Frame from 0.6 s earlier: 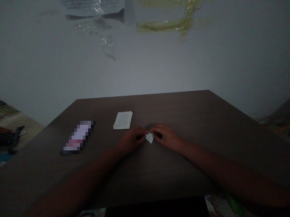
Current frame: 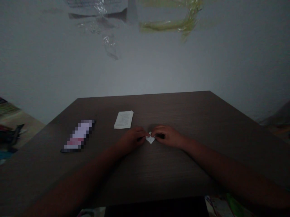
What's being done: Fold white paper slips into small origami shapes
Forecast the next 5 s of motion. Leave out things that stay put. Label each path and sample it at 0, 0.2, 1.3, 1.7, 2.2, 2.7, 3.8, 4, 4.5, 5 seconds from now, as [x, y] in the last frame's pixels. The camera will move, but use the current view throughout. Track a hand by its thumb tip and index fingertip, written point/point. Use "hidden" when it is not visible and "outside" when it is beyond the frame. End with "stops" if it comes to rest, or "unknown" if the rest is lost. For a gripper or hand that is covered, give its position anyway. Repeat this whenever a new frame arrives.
small folded white paper slip: [150, 139] [150, 138] [150, 139] [149, 138] [149, 140] [149, 141] [150, 145] stops
left hand: [144, 139]/[149, 139] [142, 139]/[150, 140] [149, 141]/[150, 142] [147, 141]/[150, 142] [144, 142]/[150, 143] [143, 140]/[148, 141] [144, 144]/[148, 142] [146, 148]/[148, 144] [149, 148]/[150, 144] [144, 146]/[147, 149]
right hand: [154, 137]/[150, 139] [155, 138]/[150, 141] [150, 141]/[151, 143] [150, 143]/[151, 142] [150, 141]/[151, 144] [151, 141]/[149, 142] [152, 143]/[150, 144] [152, 143]/[151, 145] [153, 143]/[152, 147] [155, 139]/[155, 141]

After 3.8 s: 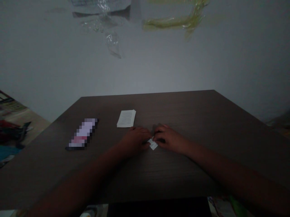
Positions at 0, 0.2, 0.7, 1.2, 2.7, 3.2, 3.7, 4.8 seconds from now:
left hand: [146, 143]/[150, 141] [149, 147]/[151, 144] [152, 147]/[152, 143] [147, 145]/[150, 148] [149, 146]/[153, 148] [148, 152]/[153, 150] unknown
right hand: [154, 142]/[152, 144] [155, 142]/[154, 145] [155, 143]/[155, 146] [158, 138]/[157, 140] [155, 138]/[155, 139] [155, 139]/[156, 138] stops

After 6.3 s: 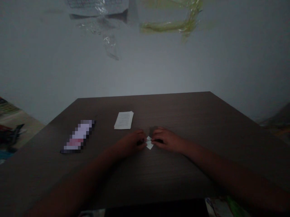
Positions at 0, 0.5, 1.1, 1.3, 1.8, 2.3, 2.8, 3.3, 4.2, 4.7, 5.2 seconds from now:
left hand: [145, 144]/[144, 144] [144, 142]/[143, 144] [143, 139]/[141, 141] [142, 138]/[142, 141] [146, 145]/[147, 147] [144, 146]/[148, 141] [144, 146]/[148, 142] [146, 146]/[146, 144] [145, 145]/[145, 143] [145, 147]/[147, 144] [147, 147]/[147, 148]
right hand: [150, 143]/[150, 145] [150, 143]/[149, 145] [151, 138]/[153, 142] [151, 137]/[153, 141] [150, 138]/[153, 143] [149, 141]/[152, 143] [150, 141]/[153, 142] [150, 140]/[153, 141] [149, 140]/[153, 140] [149, 140]/[154, 136] [155, 133]/[156, 134]

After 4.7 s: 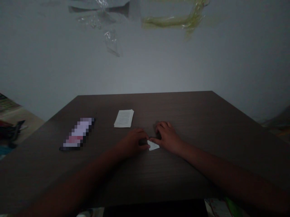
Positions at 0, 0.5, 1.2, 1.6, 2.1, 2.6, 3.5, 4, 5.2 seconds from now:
right hand: [149, 139]/[154, 135] [155, 132]/[156, 133] [156, 134]/[156, 132] [153, 141]/[152, 136] [154, 140]/[154, 135] [154, 134]/[156, 131] [162, 156]/[158, 125] [150, 142]/[155, 125] [150, 141]/[149, 132]

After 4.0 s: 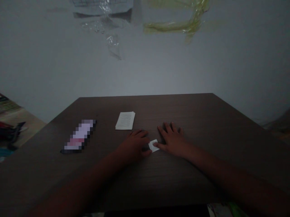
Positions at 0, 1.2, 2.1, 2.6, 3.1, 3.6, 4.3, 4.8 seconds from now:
small folded white paper slip: [154, 145] [152, 149] [152, 140] [153, 142] [152, 146] [152, 145] [151, 139] [151, 139]
left hand: [148, 152]/[151, 144] [145, 148]/[149, 145] [148, 144]/[151, 145] [146, 140]/[149, 141] [147, 143]/[148, 145] [151, 151]/[152, 147] [145, 142]/[146, 144] [145, 141]/[146, 143]
right hand: [152, 145]/[157, 128] [152, 143]/[150, 134] [152, 141]/[147, 142] [152, 143]/[148, 138] [157, 147]/[149, 147] [152, 149]/[150, 147] [153, 144]/[152, 147] [151, 139]/[154, 144]

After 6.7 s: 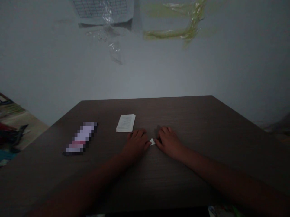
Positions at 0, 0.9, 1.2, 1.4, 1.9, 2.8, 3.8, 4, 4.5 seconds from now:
left hand: [147, 142]/[147, 143] [146, 150]/[153, 148] [145, 153]/[153, 148] [145, 154]/[153, 149] [149, 157]/[155, 143] [150, 157]/[154, 146] [148, 154]/[148, 153] [146, 148]/[147, 148] [145, 147]/[149, 145]
right hand: [154, 139]/[156, 139] [154, 141]/[156, 138] [156, 141]/[158, 137] [160, 139]/[162, 135] [158, 142]/[155, 145] [159, 145]/[156, 148] [161, 143]/[159, 147] [159, 143]/[158, 147] [154, 149]/[150, 150]

